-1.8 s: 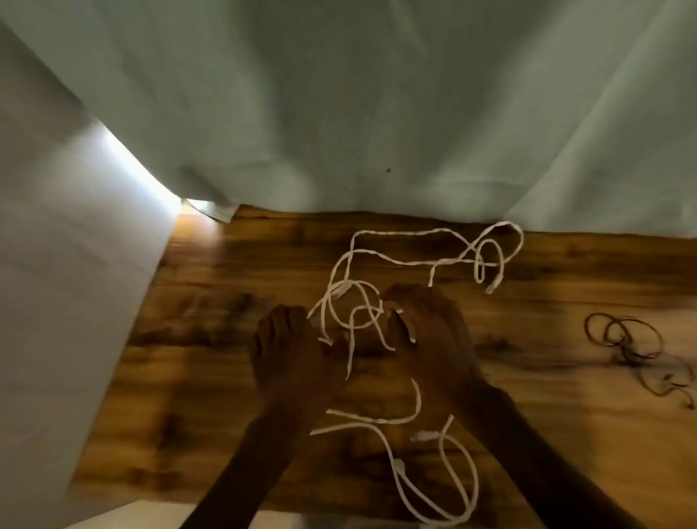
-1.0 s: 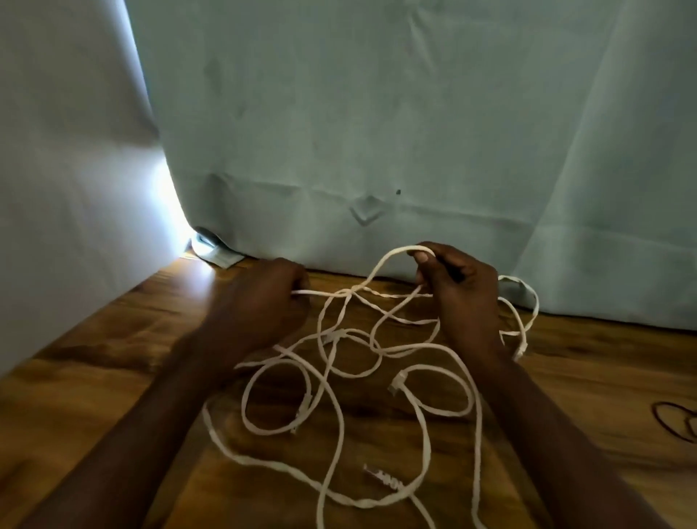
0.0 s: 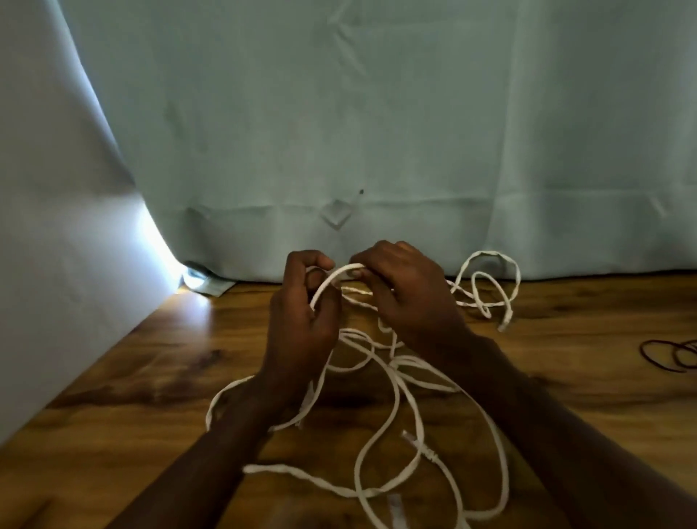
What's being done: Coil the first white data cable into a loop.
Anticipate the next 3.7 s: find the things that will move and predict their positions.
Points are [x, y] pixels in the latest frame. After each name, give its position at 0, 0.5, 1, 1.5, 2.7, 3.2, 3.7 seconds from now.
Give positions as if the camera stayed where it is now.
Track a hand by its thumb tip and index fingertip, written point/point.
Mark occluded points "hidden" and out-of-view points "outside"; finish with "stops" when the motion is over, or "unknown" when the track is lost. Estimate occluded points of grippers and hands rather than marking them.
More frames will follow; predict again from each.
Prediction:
white data cable: [343, 270] [382, 220] [371, 226] [353, 250] [382, 266] [345, 278] [331, 268]
left hand: [335, 281]/[334, 270] [342, 258]/[361, 253] [320, 252]/[327, 234] [315, 257]/[315, 248] [375, 279]/[377, 290] [369, 271]/[387, 284] [325, 258]/[339, 262]
right hand: [360, 266]/[353, 262] [457, 224]/[451, 222] [452, 259]/[439, 222] [421, 256]/[412, 201] [413, 250]/[406, 248] [377, 277]/[380, 243] [392, 290]/[392, 300]

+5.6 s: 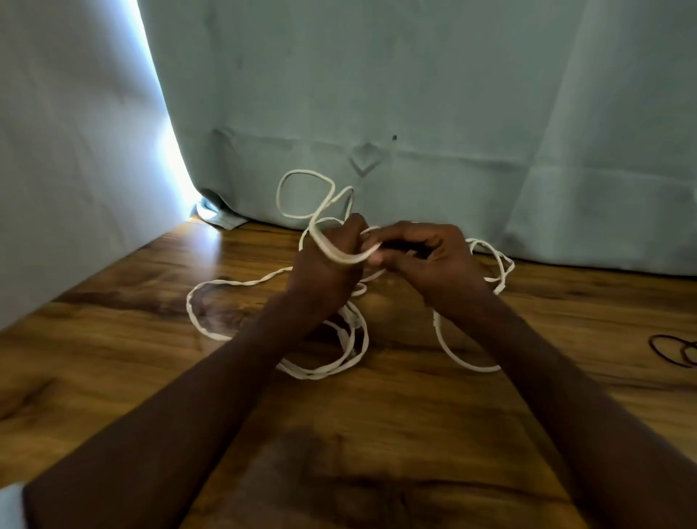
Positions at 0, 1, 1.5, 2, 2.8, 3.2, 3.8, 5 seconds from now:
white data cable: [340, 253] [401, 234] [383, 239] [380, 275] [392, 242] [394, 244] [400, 234] [394, 232]
left hand: [366, 241]/[366, 232] [378, 210]/[372, 245] [344, 189]/[371, 193] [373, 218]/[390, 227] [394, 224]/[416, 266] [395, 216]/[414, 251] [382, 211]/[387, 221] [389, 214]/[402, 250]
right hand: [374, 254]/[369, 242] [393, 234]/[389, 199] [380, 260]/[381, 261] [355, 280]/[365, 283] [429, 202]/[422, 205] [423, 204]/[417, 227] [418, 217]/[417, 243] [423, 206]/[418, 221]

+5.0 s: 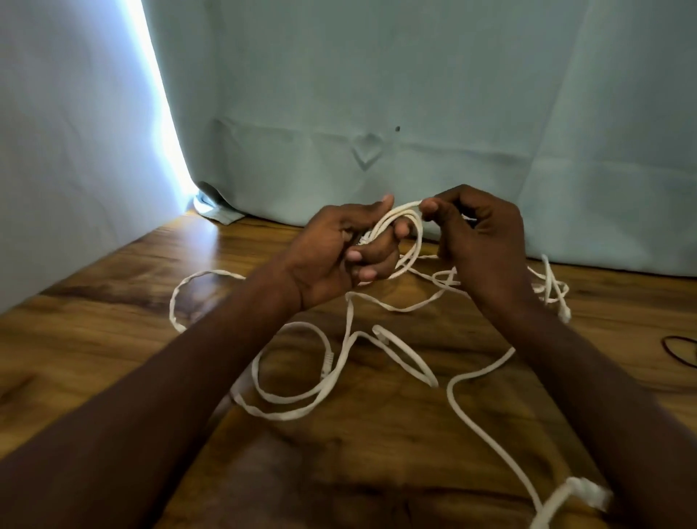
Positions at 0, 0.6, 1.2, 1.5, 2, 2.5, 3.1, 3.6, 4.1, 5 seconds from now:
white data cable: [397, 224] [365, 221] [361, 256] [381, 238] [384, 237] [332, 224] [330, 232] [379, 233] [386, 228] [400, 234]
left hand: [393, 205]/[406, 242] [345, 192]/[367, 192] [355, 189]/[381, 212] [377, 212]/[393, 253] [366, 208]/[373, 221] [304, 191]/[340, 186] [312, 194]/[351, 206] [378, 201]/[407, 250] [369, 198]/[374, 217] [381, 200]/[392, 212]
right hand: [428, 197]/[423, 212] [383, 251]/[390, 265] [362, 284]/[356, 272] [406, 225]/[400, 213] [407, 223]/[397, 257] [334, 282]/[324, 316] [339, 284]/[345, 321] [428, 209]/[420, 225] [412, 208]/[390, 233] [424, 205]/[407, 229]

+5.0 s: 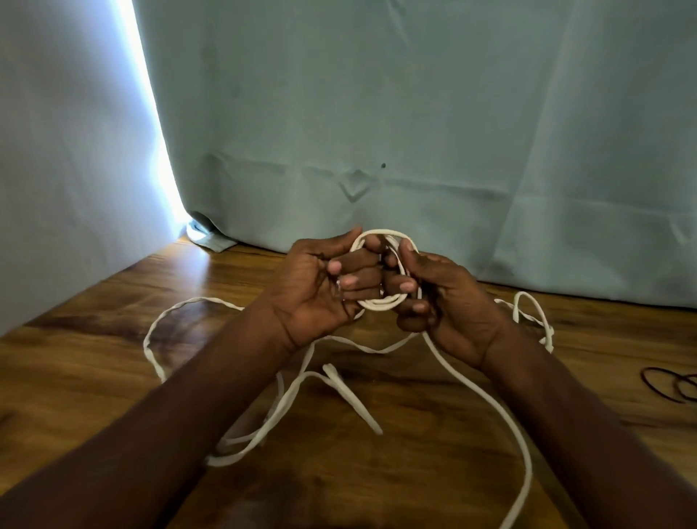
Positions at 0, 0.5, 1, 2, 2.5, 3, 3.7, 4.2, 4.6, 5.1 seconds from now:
white data cable: [383, 268] [388, 269] [385, 273] [356, 273] [362, 274] [356, 277] [362, 269] [359, 276] [374, 291] [382, 297]
left hand: [365, 236]/[375, 249] [372, 236]/[400, 270] [362, 236]/[371, 257] [353, 243]/[349, 290] [349, 232]/[341, 266] [345, 224]/[344, 276] [352, 223]/[347, 263] [360, 235]/[359, 275] [367, 245]/[364, 273] [371, 255]/[376, 276]
right hand: [406, 241]/[390, 264] [412, 227]/[397, 267] [407, 234]/[391, 268] [407, 275]/[358, 272] [383, 251]/[362, 257] [380, 257]/[370, 278] [387, 237]/[357, 268] [382, 252]/[354, 276] [416, 247]/[393, 264] [418, 247]/[398, 258]

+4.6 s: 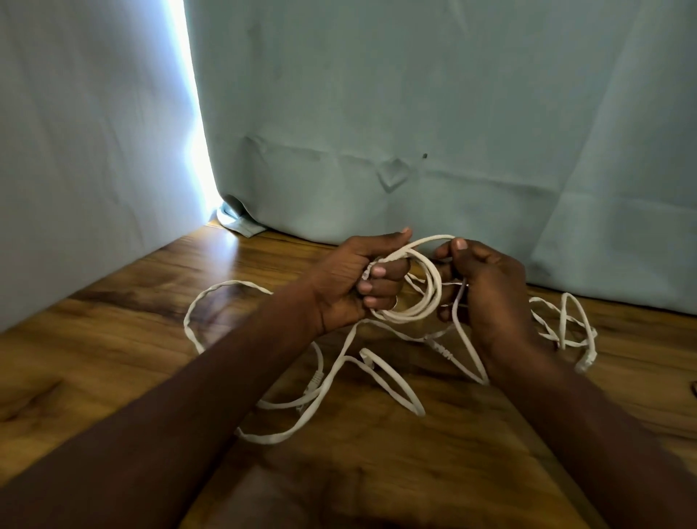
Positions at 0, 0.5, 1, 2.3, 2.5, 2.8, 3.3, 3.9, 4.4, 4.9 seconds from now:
white data cable: [414, 284] [423, 290] [335, 227] [406, 282] [396, 269] [390, 260] [415, 280] [404, 276] [412, 285] [420, 293]
left hand: [410, 236]/[407, 265] [415, 246]/[424, 267] [307, 208]/[305, 207] [408, 222]/[412, 258] [383, 217]/[372, 258] [368, 217]/[362, 256] [421, 239]/[427, 259] [403, 228]/[393, 245] [413, 246]/[417, 264] [419, 248]/[428, 275]
right hand: [459, 241]/[434, 257] [461, 241]/[440, 251] [376, 309]/[373, 315] [436, 235]/[408, 253] [428, 243]/[396, 251] [412, 261]/[391, 246] [441, 266]/[415, 246] [434, 248]/[413, 253] [440, 245]/[436, 254] [449, 247]/[425, 255]

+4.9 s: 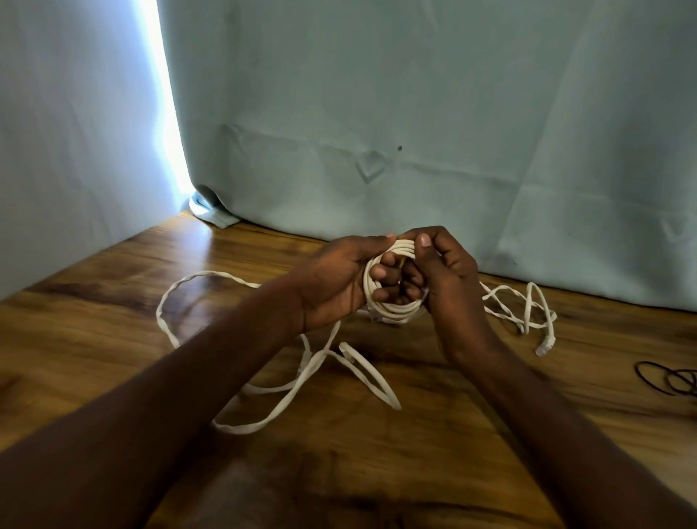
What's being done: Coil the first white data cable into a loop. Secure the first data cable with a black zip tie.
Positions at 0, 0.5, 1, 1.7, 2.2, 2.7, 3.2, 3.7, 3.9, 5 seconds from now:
white data cable: [394, 281] [399, 277] [462, 289] [696, 321] [666, 349] [660, 357] [637, 337] [531, 280] [471, 254] [484, 253]
black zip tie: [680, 381] [680, 381] [680, 381] [680, 381] [680, 381] outside outside [597, 278] [484, 233] [470, 249]
left hand: [394, 238]/[401, 264] [395, 237]/[391, 259] [450, 241]/[444, 286] [660, 282]/[679, 336] [641, 308]/[653, 350] [640, 310]/[644, 354] [617, 292]/[618, 333] [504, 237]/[521, 275] [448, 221]/[465, 254] [461, 213]/[478, 242]
right hand: [421, 237]/[399, 245] [431, 235]/[407, 243] [541, 246]/[499, 265] outside outside outside outside [637, 266]/[637, 257] [517, 224]/[522, 216] [492, 255]/[490, 260]

